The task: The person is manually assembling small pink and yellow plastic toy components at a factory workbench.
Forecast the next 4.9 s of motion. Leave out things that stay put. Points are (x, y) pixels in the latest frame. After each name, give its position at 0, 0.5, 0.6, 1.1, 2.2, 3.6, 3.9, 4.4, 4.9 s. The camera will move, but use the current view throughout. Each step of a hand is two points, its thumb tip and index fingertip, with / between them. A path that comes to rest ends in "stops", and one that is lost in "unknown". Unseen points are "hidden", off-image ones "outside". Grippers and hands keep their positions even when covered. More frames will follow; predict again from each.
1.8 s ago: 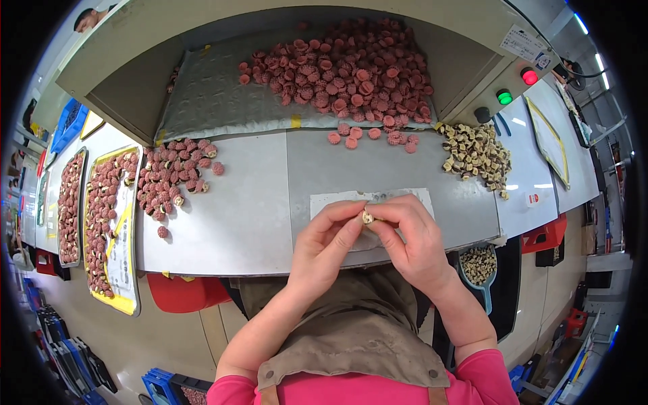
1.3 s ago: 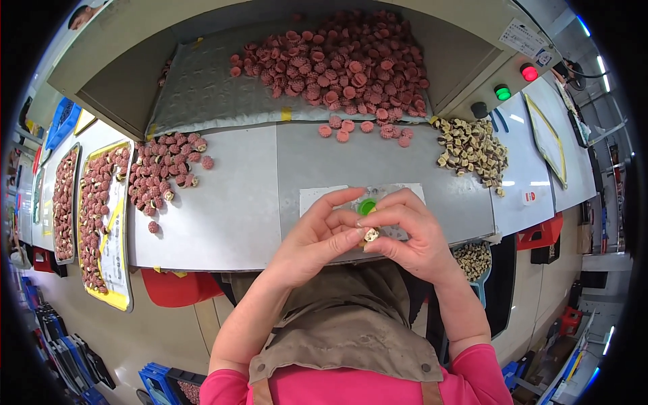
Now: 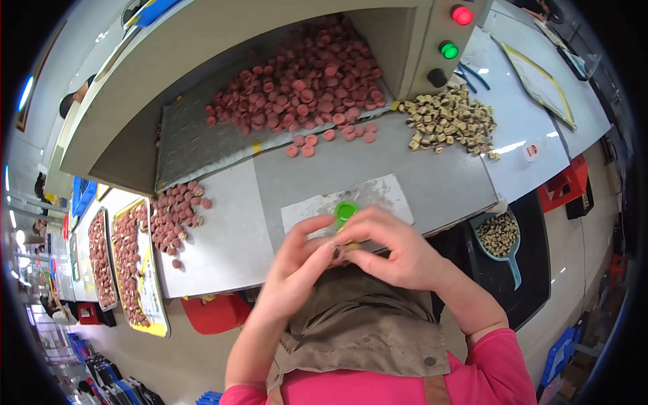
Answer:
cream and brown toy figure: hidden (413, 143) (412, 144) (431, 163) (402, 162) (301, 227) (311, 220) (315, 222) (319, 228)
pink plastic toy shell: (308, 151) (308, 151) (308, 151) hidden (312, 216) (309, 223) (314, 221) (318, 223) (324, 226)
left hand: (320, 244)/(323, 217) (139, 254)/(135, 247) (173, 220)/(169, 208) (290, 174)/(288, 161) (290, 221)/(302, 201) (289, 226)/(304, 209) (301, 228)/(305, 211) (306, 233)/(306, 216) (308, 232)/(311, 207)
right hand: (362, 251)/(351, 228) (421, 151)/(417, 139) (421, 153)/(418, 142) (433, 170)/(431, 159) (408, 168)/(406, 157) (313, 232)/(305, 218) (318, 229)/(313, 217) (320, 232)/(319, 220) (320, 238)/(322, 215)

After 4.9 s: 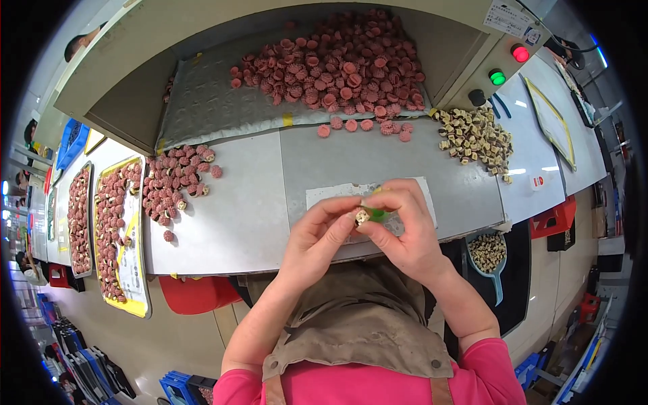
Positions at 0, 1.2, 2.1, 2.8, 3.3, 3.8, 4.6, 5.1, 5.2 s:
pink plastic toy shell: (357, 214) (372, 221) hidden hidden hidden hidden hidden hidden hidden
cream and brown toy figure: hidden hidden (471, 157) (454, 185) (446, 175) (443, 178) (376, 206) (383, 203) (386, 204)
pink plastic toy shell: (351, 126) (351, 126) (351, 126) (340, 157) (329, 186) (351, 200) (353, 209) stops
left hand: (348, 218)/(351, 192) (358, 212)/(367, 191) (128, 229)/(123, 219) (334, 145)/(331, 138) (330, 187)/(333, 174) (338, 199)/(350, 185) (340, 208)/(347, 191) (343, 205)/(353, 194) (343, 205)/(354, 194)
right hand: (362, 226)/(370, 202) (378, 233)/(371, 211) (473, 163)/(476, 153) (461, 195)/(460, 182) (450, 186)/(451, 171) (451, 184)/(448, 173) (388, 211)/(382, 201) stops

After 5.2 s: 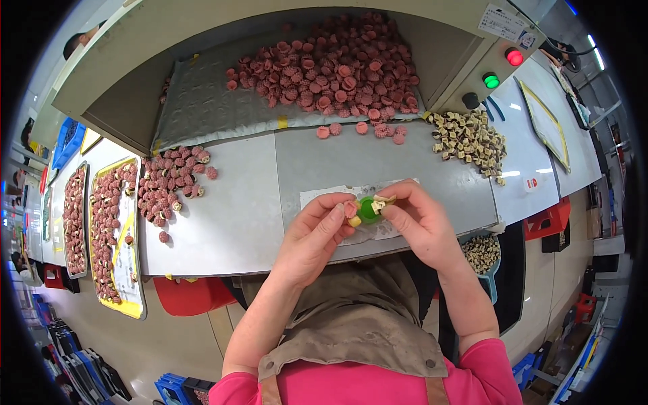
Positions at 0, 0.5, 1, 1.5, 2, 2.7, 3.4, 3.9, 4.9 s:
cream and brown toy figure: (379, 206) (354, 205) (365, 215) (367, 228) (367, 233) (356, 226) hidden hidden hidden
pink plastic toy shell: (349, 210) (348, 206) (360, 213) (362, 226) (361, 231) (361, 226) hidden hidden hidden
cream and brown toy figure: hidden hidden hidden hidden hidden hidden hidden (453, 157) (438, 175)
pink plastic toy shell: (361, 129) (361, 129) (361, 129) (361, 129) (361, 129) (361, 129) (361, 129) (361, 129) (349, 177)
left hand: (336, 207)/(346, 196) (340, 211)/(346, 197) (349, 214)/(352, 193) (355, 220)/(354, 186) (345, 217)/(353, 187) (349, 214)/(360, 193) (167, 217)/(166, 206) (236, 158)/(235, 140) (287, 181)/(299, 171)
right hand: (383, 215)/(379, 201) (358, 217)/(360, 201) (362, 227)/(367, 205) (356, 243)/(357, 218) (354, 253)/(355, 224) (367, 237)/(364, 214) (446, 187)/(447, 168) (455, 164)/(457, 154) (444, 191)/(444, 175)

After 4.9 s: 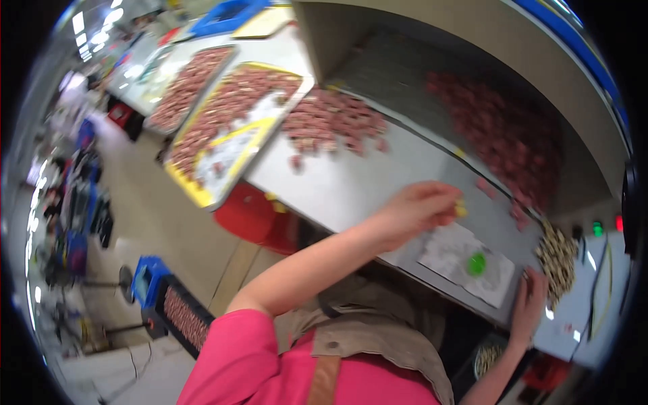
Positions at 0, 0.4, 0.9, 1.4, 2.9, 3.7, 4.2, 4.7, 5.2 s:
cream and brown toy figure: (526, 266) (520, 269) (519, 270) (478, 255) (478, 255) (475, 278) (471, 268) hidden hidden
pink plastic toy shell: (475, 225) (463, 240) (461, 242) (463, 247) (465, 254) (463, 277) (465, 271) hidden hidden
left hand: (452, 197)/(456, 195) (466, 229)/(477, 227) (463, 235)/(473, 230) (467, 239)/(478, 235) (468, 255)/(476, 245) (471, 269)/(479, 244) (475, 255)/(482, 244) (463, 251)/(469, 239) (204, 151)/(204, 146)
right hand: (522, 281)/(530, 270) (522, 279)/(525, 268) (522, 278)/(525, 268) (481, 265)/(484, 255) (473, 264)/(482, 253) (461, 285)/(475, 264) (464, 280)/(477, 258) (462, 272)/(465, 254) (550, 279)/(557, 265)

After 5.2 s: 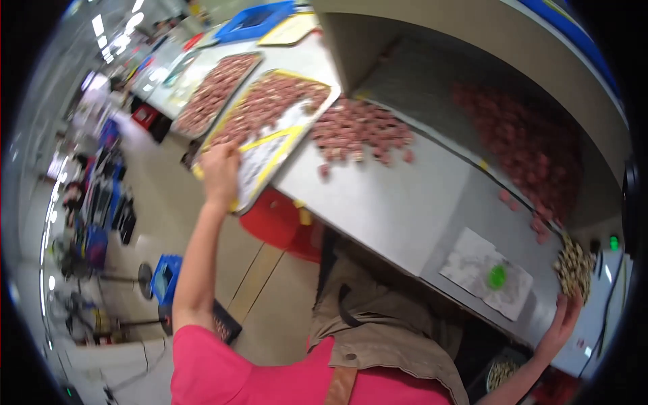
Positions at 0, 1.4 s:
pink plastic toy shell: (504, 196) (485, 259)
left hand: (232, 155)/(233, 150) (482, 265)/(489, 244)
right hand: (565, 301)/(573, 287) (546, 294)/(553, 285)

